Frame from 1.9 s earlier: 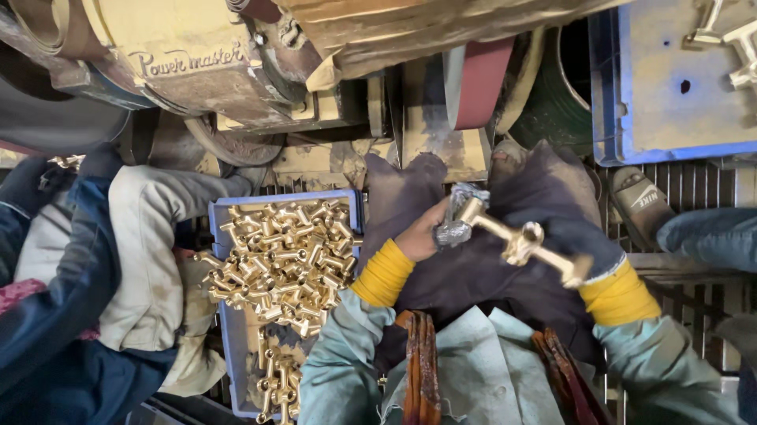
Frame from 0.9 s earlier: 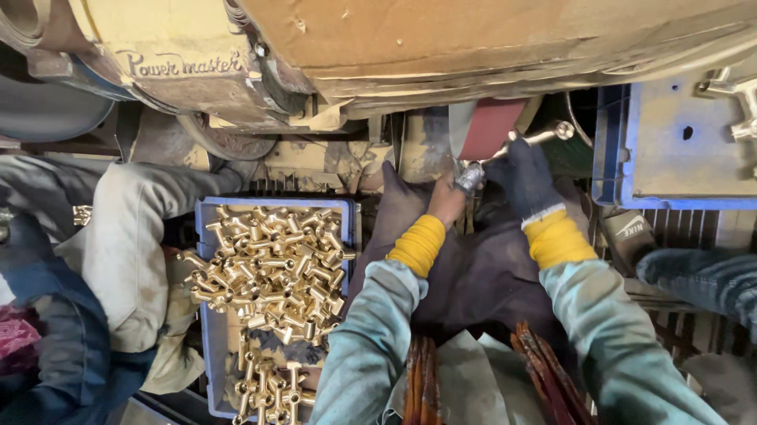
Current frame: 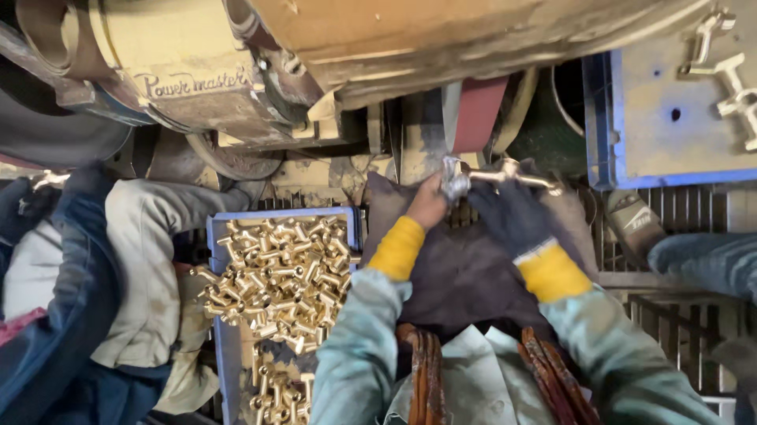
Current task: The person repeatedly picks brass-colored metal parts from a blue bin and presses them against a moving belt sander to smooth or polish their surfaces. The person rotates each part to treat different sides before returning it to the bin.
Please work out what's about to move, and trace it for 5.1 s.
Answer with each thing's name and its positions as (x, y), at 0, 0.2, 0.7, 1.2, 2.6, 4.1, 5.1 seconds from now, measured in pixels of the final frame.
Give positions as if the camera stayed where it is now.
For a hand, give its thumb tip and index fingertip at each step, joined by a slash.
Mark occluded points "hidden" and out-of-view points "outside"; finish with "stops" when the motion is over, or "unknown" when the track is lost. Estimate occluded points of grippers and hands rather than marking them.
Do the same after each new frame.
brass faucet body: (509, 175) (524, 224) (535, 217) (515, 141) (507, 174) hidden hidden
brass faucet body: (739, 103) (739, 103) (739, 103) (739, 103) (739, 103) (739, 103) outside
small gray cloth pad: (454, 179) (455, 218) (469, 229) (467, 180) (461, 180) (329, 278) (389, 237)
left hand: (457, 196)/(461, 178) (452, 230)/(458, 193) (477, 246)/(466, 206) (472, 186)/(471, 172) (473, 187)/(476, 175) (323, 271)/(340, 267) (384, 233)/(402, 224)
right hand: (495, 195)/(492, 178) (505, 229)/(511, 199) (559, 187)/(536, 185) (508, 142)/(506, 134) (480, 192)/(486, 177) (496, 224)/(499, 198) (712, 141)/outside

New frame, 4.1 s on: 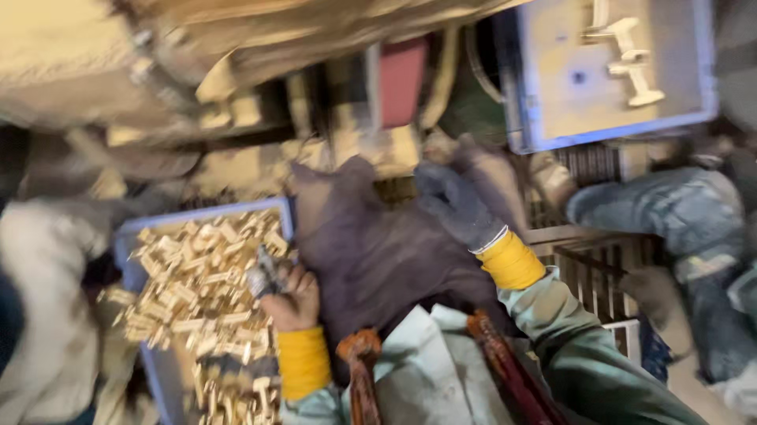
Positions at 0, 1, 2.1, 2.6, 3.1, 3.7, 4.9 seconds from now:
brass faucet body: (628, 64) (652, 85) (399, 177) (396, 164) (394, 185) (394, 181) (403, 178)
small gray cloth pad: (265, 277) (323, 227) (380, 157) (377, 154) (375, 170) (373, 158) (383, 160)
left hand: (257, 272)/(276, 264) (317, 222)/(336, 211) (383, 159)/(389, 144) (380, 155)/(386, 143) (378, 165)/(380, 154) (378, 157)/(376, 142) (387, 156)/(390, 146)
right hand: (428, 200)/(428, 174) (603, 104)/(672, 74) (386, 195)/(386, 170) (384, 173)/(376, 164) (383, 201)/(379, 169) (382, 196)/(388, 168) (390, 196)/(390, 169)

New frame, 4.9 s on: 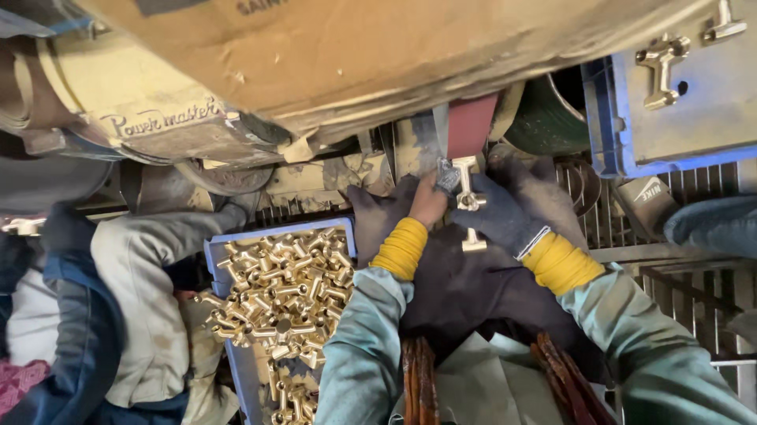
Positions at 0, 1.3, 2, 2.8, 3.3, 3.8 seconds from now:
brass faucet body: (470, 202) (461, 192) (500, 209) (467, 203) (467, 194) (462, 203)
small gray cloth pad: (447, 177) (440, 168) (450, 233) (446, 177) (446, 170) (440, 179)
left hand: (451, 173)/(454, 162) (442, 167)/(445, 158) (470, 242)/(453, 217) (454, 174)/(454, 161) (446, 173)/(450, 161) (441, 182)/(444, 167)
right hand: (455, 217)/(455, 189) (448, 204)/(449, 182) (495, 249)/(504, 211) (452, 219)/(453, 184) (450, 202)/(450, 186) (448, 211)/(448, 190)

